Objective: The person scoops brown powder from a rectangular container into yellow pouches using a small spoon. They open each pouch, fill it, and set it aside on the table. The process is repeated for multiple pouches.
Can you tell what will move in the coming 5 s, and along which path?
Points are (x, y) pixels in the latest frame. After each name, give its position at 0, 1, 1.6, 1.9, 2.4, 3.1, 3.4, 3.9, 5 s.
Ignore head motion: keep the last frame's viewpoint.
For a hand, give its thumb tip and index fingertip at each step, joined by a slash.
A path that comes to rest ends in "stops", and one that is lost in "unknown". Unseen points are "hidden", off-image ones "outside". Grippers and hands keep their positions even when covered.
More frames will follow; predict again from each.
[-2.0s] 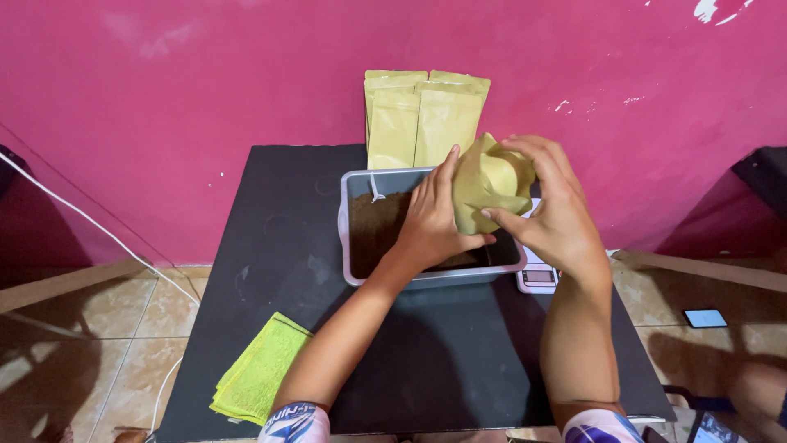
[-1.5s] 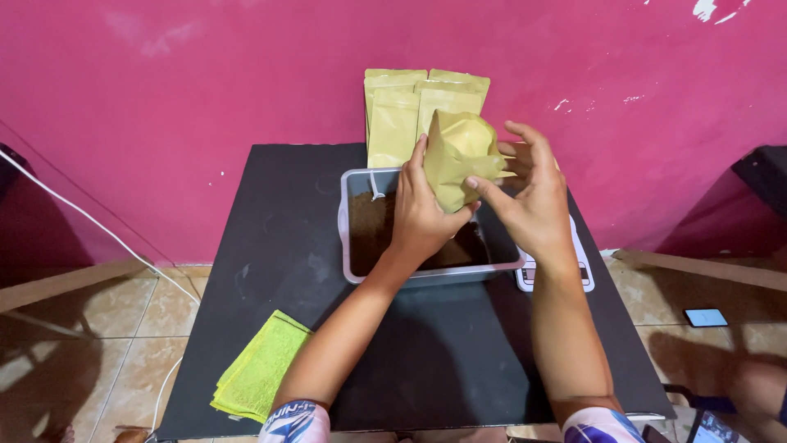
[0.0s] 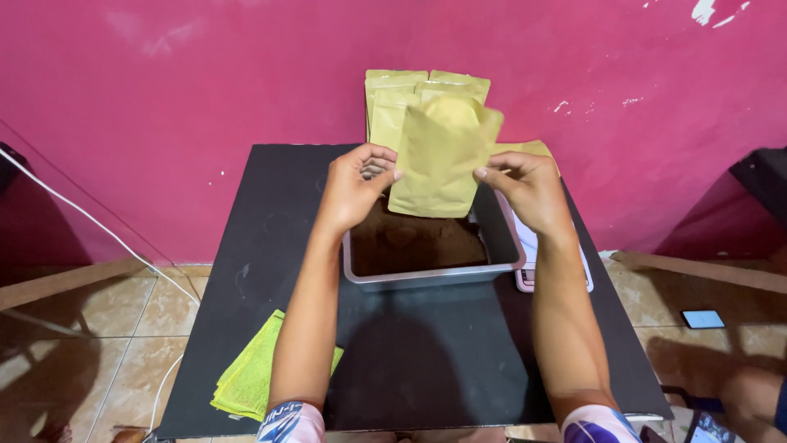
yellow stand-up pouch: (443, 160) (446, 194) (446, 189) (451, 190) (446, 160) (445, 147) (457, 136) (442, 125) (448, 127)
left hand: (399, 174)/(397, 156) (416, 166)/(413, 163) (415, 161)/(411, 159) (418, 163)/(414, 160) (403, 165)/(403, 157) (396, 169)/(394, 157) (400, 185)/(400, 174) (396, 180)/(394, 168) (411, 186)/(408, 173)
right hand: (476, 172)/(478, 168) (495, 167)/(499, 162) (498, 162)/(501, 158) (504, 156)/(507, 151) (498, 163)/(504, 150) (485, 169)/(488, 163) (490, 168)/(495, 158) (471, 188)/(476, 176) (456, 188)/(459, 180)

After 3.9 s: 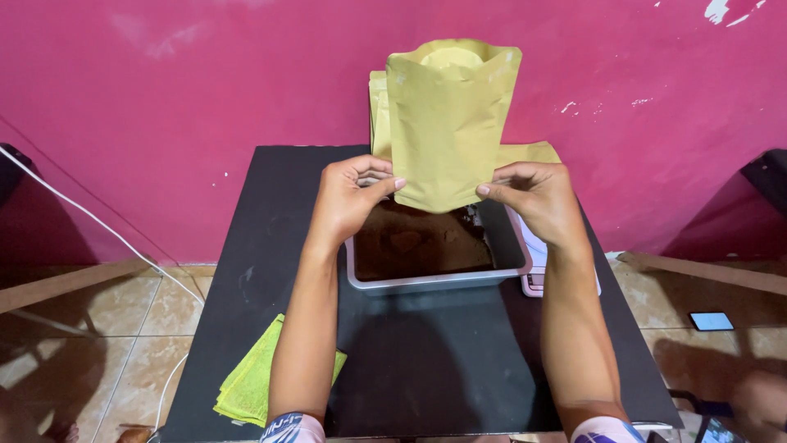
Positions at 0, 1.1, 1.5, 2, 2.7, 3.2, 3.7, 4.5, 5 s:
yellow stand-up pouch: (448, 127) (454, 129) (455, 120) (450, 114) (459, 130) (460, 119) (456, 109) (457, 105) (470, 116)
left hand: (401, 182)/(398, 170) (416, 189)/(413, 176) (402, 184)/(399, 171) (393, 179)/(389, 164) (431, 195)/(428, 182) (424, 187)/(419, 173) (392, 172)/(387, 156) (394, 171)/(388, 154) (434, 191)/(427, 170)
right hand: (477, 191)/(482, 179) (462, 191)/(464, 183) (477, 184)/(479, 177) (481, 181)/(483, 172) (448, 190)/(449, 184) (461, 190)/(466, 184) (483, 177)/(488, 169) (489, 176)/(494, 170) (451, 189)/(456, 185)

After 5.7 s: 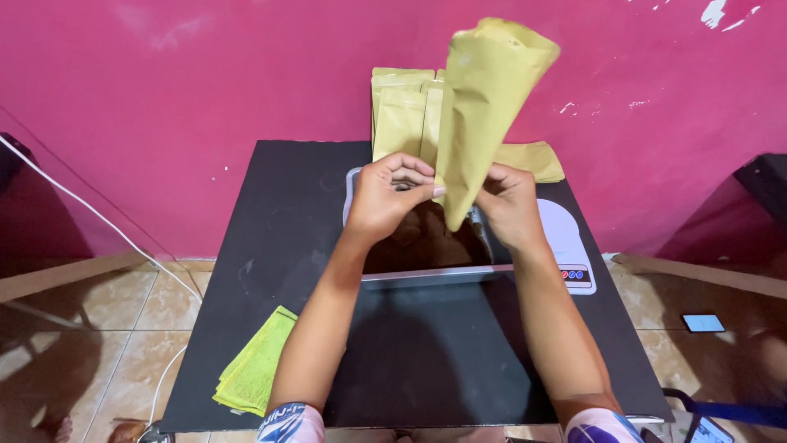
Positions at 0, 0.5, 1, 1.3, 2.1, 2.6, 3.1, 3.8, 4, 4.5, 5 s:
yellow stand-up pouch: (480, 116) (466, 88) (472, 106) (472, 87) (472, 88) (474, 99) (470, 97) (464, 94) (460, 109) (466, 92) (463, 100)
left hand: (439, 191)/(430, 171) (404, 170)/(389, 153) (437, 184)/(425, 168) (405, 167)/(389, 154) (405, 165)/(391, 155) (424, 175)/(413, 164) (429, 176)/(417, 166) (411, 166)/(397, 159) (442, 183)/(430, 174) (407, 166)/(393, 156) (414, 171)/(401, 159)
right hand: (450, 181)/(455, 176) (491, 172)/(507, 148) (462, 184)/(479, 157) (490, 170)/(513, 150) (490, 166)/(515, 152) (471, 179)/(491, 159) (475, 176)/(500, 159) (481, 166)/(508, 152) (453, 182)/(474, 164) (490, 167)/(517, 149) (479, 175)/(502, 155)

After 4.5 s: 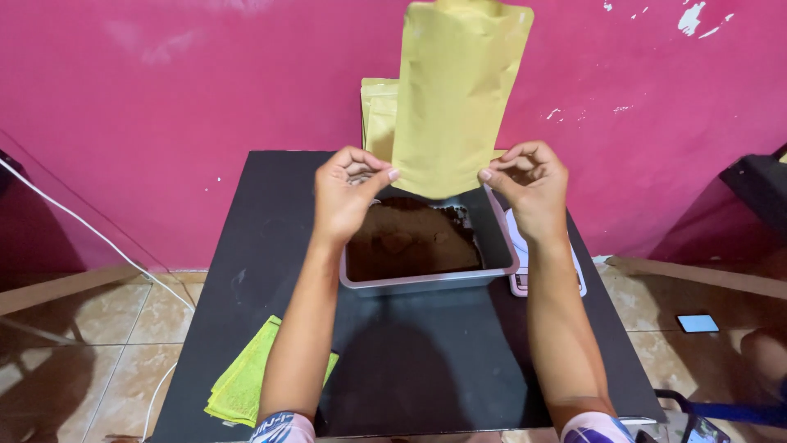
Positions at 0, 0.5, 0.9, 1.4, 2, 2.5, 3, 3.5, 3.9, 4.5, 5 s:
yellow stand-up pouch: (453, 101) (450, 108) (420, 134) (438, 156) (430, 190) (433, 189) (432, 195) (437, 185) (437, 186) (439, 179) (437, 179)
left hand: (396, 173)/(382, 164) (404, 178)/(391, 167) (384, 167)/(375, 153) (402, 182)/(397, 174) (398, 179)/(393, 167) (398, 182)/(395, 176) (405, 185)/(402, 178) (407, 186)/(405, 179) (406, 186)/(406, 180) (417, 196)/(407, 173) (425, 197)/(426, 198)
right hand: (479, 173)/(504, 155) (468, 181)/(490, 161) (464, 196)/(477, 166) (466, 178)/(472, 174) (471, 177)/(475, 172) (470, 176)/(477, 162) (479, 179)/(479, 176) (480, 183)/(483, 178) (482, 178)/(484, 174) (477, 184)/(480, 178) (467, 189)/(468, 184)

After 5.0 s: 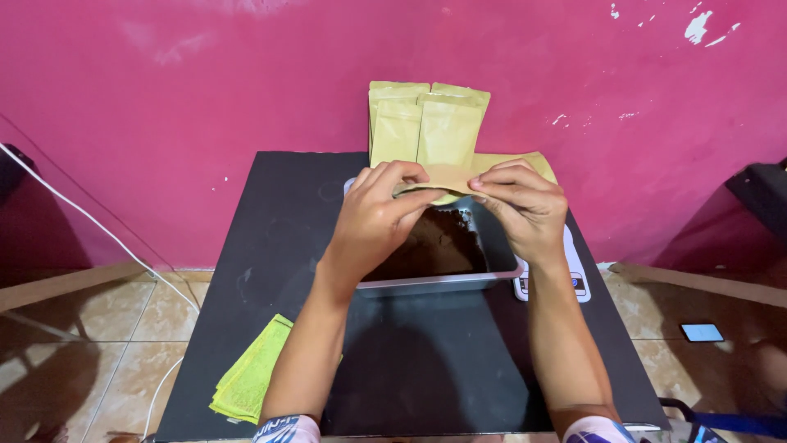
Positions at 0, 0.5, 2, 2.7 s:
yellow stand-up pouch: (443, 182) (445, 172) (451, 148) (440, 154)
left hand: (431, 199)/(432, 200) (419, 192)/(421, 184) (404, 178)/(394, 170) (396, 173)/(402, 142)
right hand: (472, 193)/(474, 187) (490, 180)/(489, 177) (484, 181)/(486, 173) (489, 172)/(485, 166)

